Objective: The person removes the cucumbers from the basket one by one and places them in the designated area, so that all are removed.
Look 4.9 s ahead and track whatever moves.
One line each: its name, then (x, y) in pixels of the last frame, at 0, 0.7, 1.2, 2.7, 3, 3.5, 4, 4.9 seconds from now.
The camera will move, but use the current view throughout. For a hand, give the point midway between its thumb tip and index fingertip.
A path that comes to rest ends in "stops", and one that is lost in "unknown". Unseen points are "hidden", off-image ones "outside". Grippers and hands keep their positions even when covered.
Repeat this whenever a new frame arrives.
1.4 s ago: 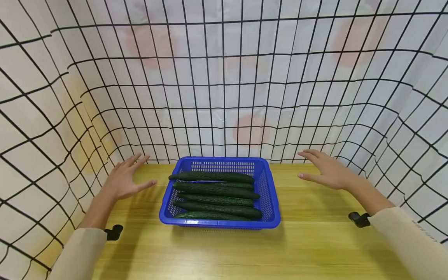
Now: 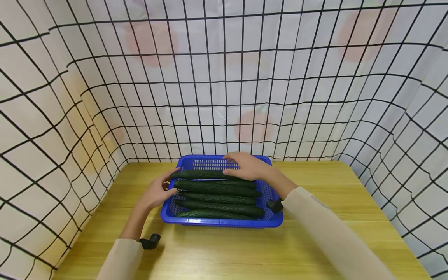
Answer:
dark green cucumber: (214, 174) (214, 174) (214, 174) (255, 156) (273, 157) (301, 161) (312, 173) (313, 174)
right hand: (226, 165) (219, 174) (219, 173) (267, 156) (284, 157) (312, 161) (317, 171) (312, 173)

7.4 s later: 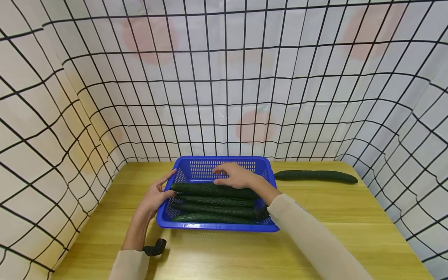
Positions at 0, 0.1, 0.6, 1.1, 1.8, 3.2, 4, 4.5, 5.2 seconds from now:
dark green cucumber: (215, 191) (215, 191) (215, 190) (215, 188) (213, 174) (284, 162) (321, 166) (321, 176) (318, 183)
right hand: (217, 177) (215, 180) (213, 190) (214, 188) (215, 174) (283, 163) (318, 166) (315, 175) (308, 181)

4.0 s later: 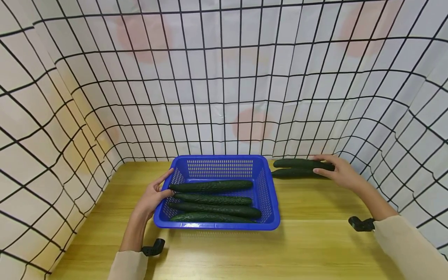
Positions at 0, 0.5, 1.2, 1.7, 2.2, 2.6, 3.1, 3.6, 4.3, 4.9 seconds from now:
dark green cucumber: (318, 164) (317, 174) (315, 181) stops
right hand: (315, 164) (312, 173) (306, 179) (301, 173) (281, 160) (262, 158) (238, 161) (221, 168) (215, 175) (219, 180)

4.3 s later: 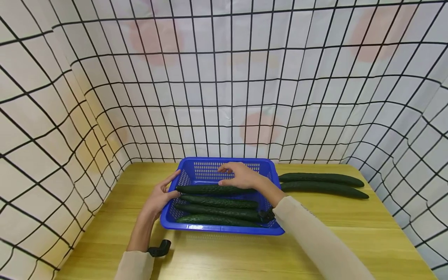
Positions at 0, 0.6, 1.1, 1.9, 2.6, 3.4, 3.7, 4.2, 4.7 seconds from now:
dark green cucumber: (217, 190) (217, 190) (217, 189) (219, 188) (219, 176) (241, 168) (253, 168) (280, 165) (308, 167)
right hand: (221, 177) (225, 183) (228, 188) (226, 188) (228, 176) (248, 169) (261, 169) (287, 166) (314, 168)

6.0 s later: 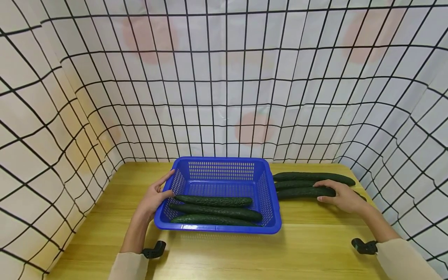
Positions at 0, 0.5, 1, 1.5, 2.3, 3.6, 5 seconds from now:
right hand: (317, 191) (317, 193) (304, 180) (279, 170) (237, 168) (214, 186) (217, 201)

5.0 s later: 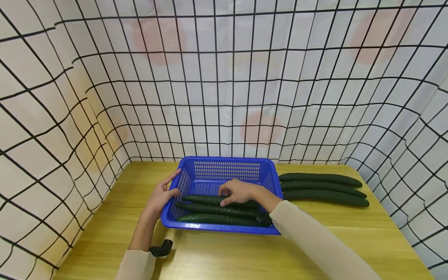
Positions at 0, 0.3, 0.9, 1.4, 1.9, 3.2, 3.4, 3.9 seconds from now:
dark green cucumber: (221, 201) (221, 200) (224, 182) (236, 176) (265, 177) (319, 185) (323, 189) (328, 202)
right hand: (223, 201) (223, 200) (223, 182) (238, 175) (265, 177) (320, 187) (325, 191) (324, 202)

